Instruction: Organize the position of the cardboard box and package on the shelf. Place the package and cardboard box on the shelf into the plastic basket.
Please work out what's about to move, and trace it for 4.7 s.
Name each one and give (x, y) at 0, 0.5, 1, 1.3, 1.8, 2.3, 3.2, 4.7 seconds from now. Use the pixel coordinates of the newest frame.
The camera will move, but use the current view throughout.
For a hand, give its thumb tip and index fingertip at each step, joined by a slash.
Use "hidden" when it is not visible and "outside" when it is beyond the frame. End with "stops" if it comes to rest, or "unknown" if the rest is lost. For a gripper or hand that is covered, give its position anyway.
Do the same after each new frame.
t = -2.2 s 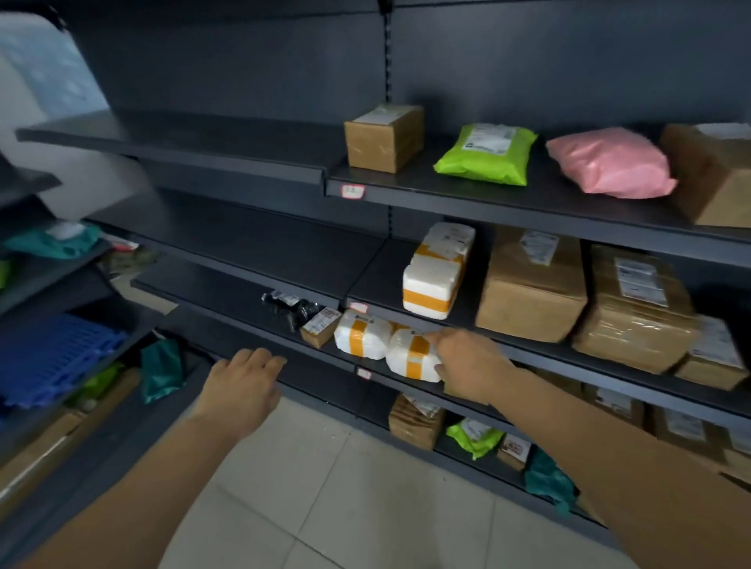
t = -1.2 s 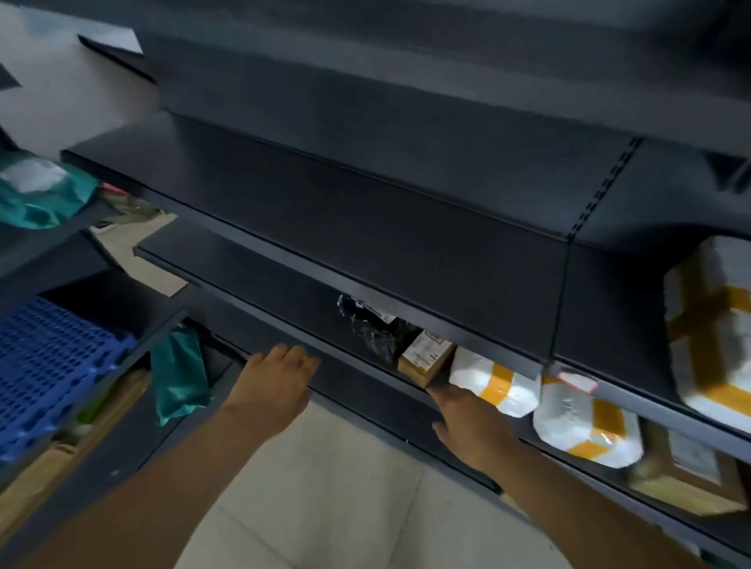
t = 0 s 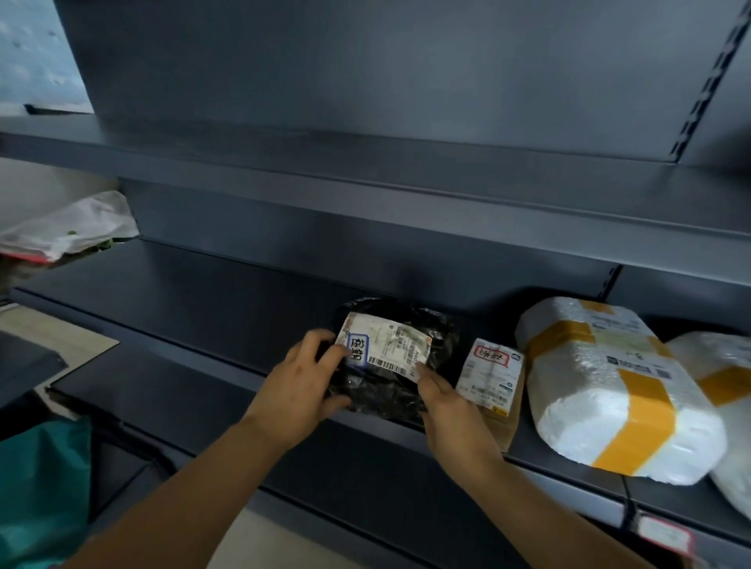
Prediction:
black plastic package with white label: (387, 358) (371, 393) (378, 369) (372, 359) (378, 376) (376, 377) outside hidden
small cardboard box with red-bordered sticker: (490, 385) (490, 385) (495, 384) (468, 390) (489, 404) (488, 402) hidden hidden
left hand: (350, 408)/(349, 353) (369, 392)/(359, 339) (386, 387)/(362, 341) (388, 357)/(356, 337) (377, 380)/(340, 382) (373, 376)/(334, 376) outside/(719, 419) unknown
right hand: (430, 407)/(413, 361) (457, 418)/(412, 373) (461, 428)/(487, 381) (456, 425)/(478, 398) (476, 448)/(520, 397) (483, 453)/(525, 389) unknown

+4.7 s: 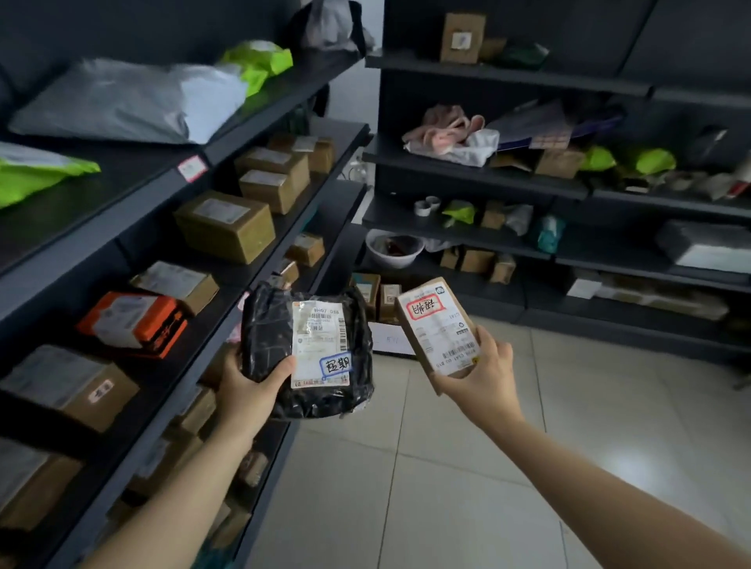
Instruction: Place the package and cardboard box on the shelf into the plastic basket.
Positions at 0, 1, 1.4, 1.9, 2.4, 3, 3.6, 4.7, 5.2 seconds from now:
black plastic package with white label: (307, 351) (372, 224) (379, 238) (378, 273) (377, 278) (392, 282) (417, 310) stops
small cardboard box with red-bordered sticker: (438, 330) (451, 226) (433, 258) (419, 296) (414, 301) (414, 292) (414, 292) (414, 292) hidden
left hand: (293, 358)/(250, 343) (365, 227)/(342, 221) (374, 241)/(356, 235) (373, 277)/(358, 271) (372, 281)/(357, 275) (386, 285)/(373, 277) (411, 311)/(404, 311) (398, 293)/(393, 292) (376, 250)/(373, 241)
right hand: (431, 374)/(472, 323) (444, 240)/(467, 228) (426, 264)/(444, 260) (413, 300)/(427, 304) (408, 305)/(424, 304) (414, 280)/(420, 279) (423, 312)/(425, 297) (428, 295)/(426, 288) (421, 235)/(414, 230)

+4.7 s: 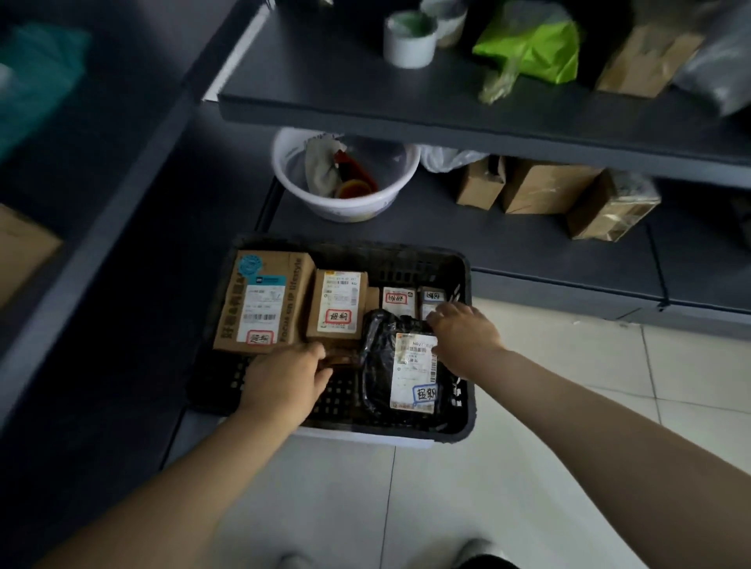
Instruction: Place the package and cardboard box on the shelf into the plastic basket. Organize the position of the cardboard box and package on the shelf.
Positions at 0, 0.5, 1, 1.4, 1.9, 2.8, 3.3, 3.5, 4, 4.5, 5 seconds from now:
right hand: (435, 341)/(428, 310) (368, 227)/(312, 170) unknown

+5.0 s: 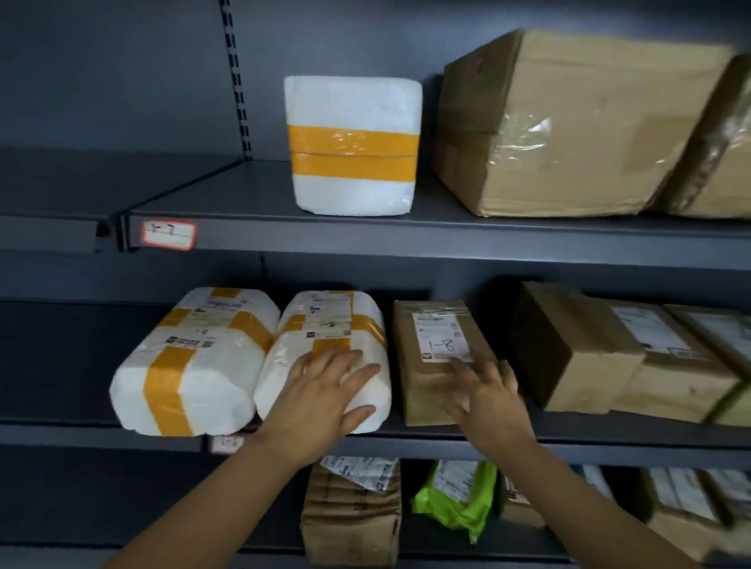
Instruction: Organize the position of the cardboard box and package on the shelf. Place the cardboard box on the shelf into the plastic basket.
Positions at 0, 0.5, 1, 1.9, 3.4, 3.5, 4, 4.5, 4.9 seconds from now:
cardboard box marked 1-8: (444, 358) (447, 354) (446, 357) (461, 351) (527, 360) (527, 360) (527, 360) hidden hidden
taped cardboard box with white label: (573, 346) (575, 338) (563, 348) (555, 372) (612, 366) (612, 366) (612, 366) (612, 366) hidden
larger cardboard box with red-bordered sticker: (663, 358) (663, 358) (663, 358) (663, 358) (680, 347) (689, 347) (746, 367) outside outside
left hand: (371, 408)/(373, 371) (458, 411)/(456, 385) (444, 389)/(468, 378) (543, 389)/(523, 344) (692, 401)/(666, 358) (702, 406)/(680, 367) outside/(725, 367) outside outside
right hand: (440, 391)/(454, 346) (541, 367)/(568, 325) (551, 381)/(602, 341) (592, 373)/(621, 376) (730, 403)/(715, 380) (739, 409)/(730, 381) outside outside outside

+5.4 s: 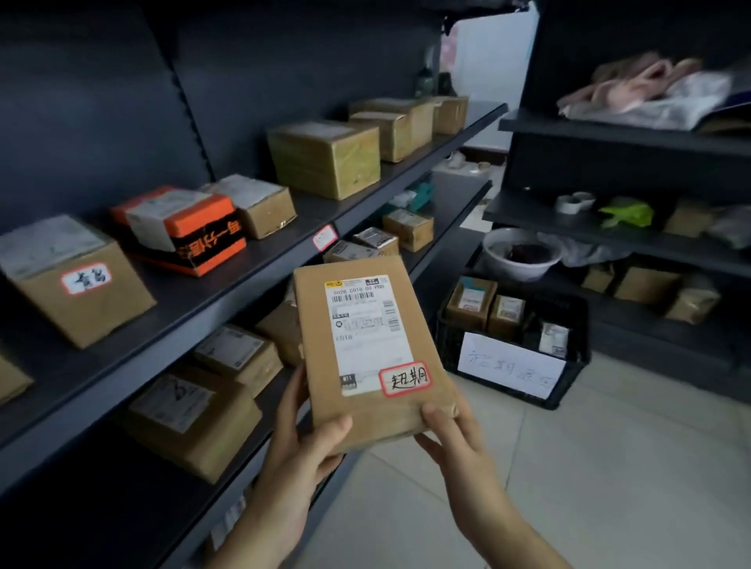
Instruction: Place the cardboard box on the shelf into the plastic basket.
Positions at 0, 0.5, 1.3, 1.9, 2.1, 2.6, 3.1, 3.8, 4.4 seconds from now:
larger cardboard box with red-bordered sticker: (370, 350) (557, 211) (614, 163) (560, 244) (551, 263) (546, 290) (551, 287) (557, 290) (498, 310)
left hand: (351, 433)/(314, 360) (558, 278)/(462, 229) (618, 173)/(562, 173) (554, 261)/(544, 252) (554, 279)/(532, 259) (527, 295)/(527, 293) (524, 301)/(527, 294) (518, 315)/(516, 311) (460, 273)/(461, 279)
right hand: (424, 413)/(419, 367) (626, 298)/(604, 269) (639, 207)/(633, 193) (586, 258)/(581, 252) (569, 275)/(572, 269) (547, 296)/(553, 271) (542, 302)/(544, 267) (560, 303)/(551, 269) (504, 305)/(479, 298)

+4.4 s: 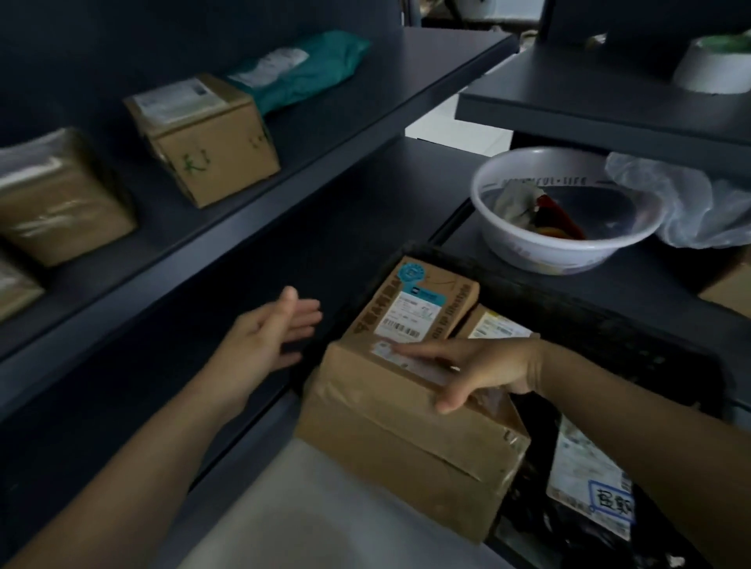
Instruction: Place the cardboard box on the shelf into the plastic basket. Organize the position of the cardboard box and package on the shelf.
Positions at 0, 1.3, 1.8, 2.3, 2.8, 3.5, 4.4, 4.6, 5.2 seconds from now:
larger cardboard box with red-bordered sticker: (411, 425) (408, 392) (458, 296) (455, 269) outside hidden hidden hidden hidden
left hand: (293, 289)/(325, 299) (346, 391)/(345, 303) (411, 320)/(391, 267) (384, 286)/(362, 236) outside unknown
right hand: (431, 414)/(388, 351) (443, 430)/(434, 359) (480, 348)/(470, 311) (469, 317)/(464, 271) outside unknown

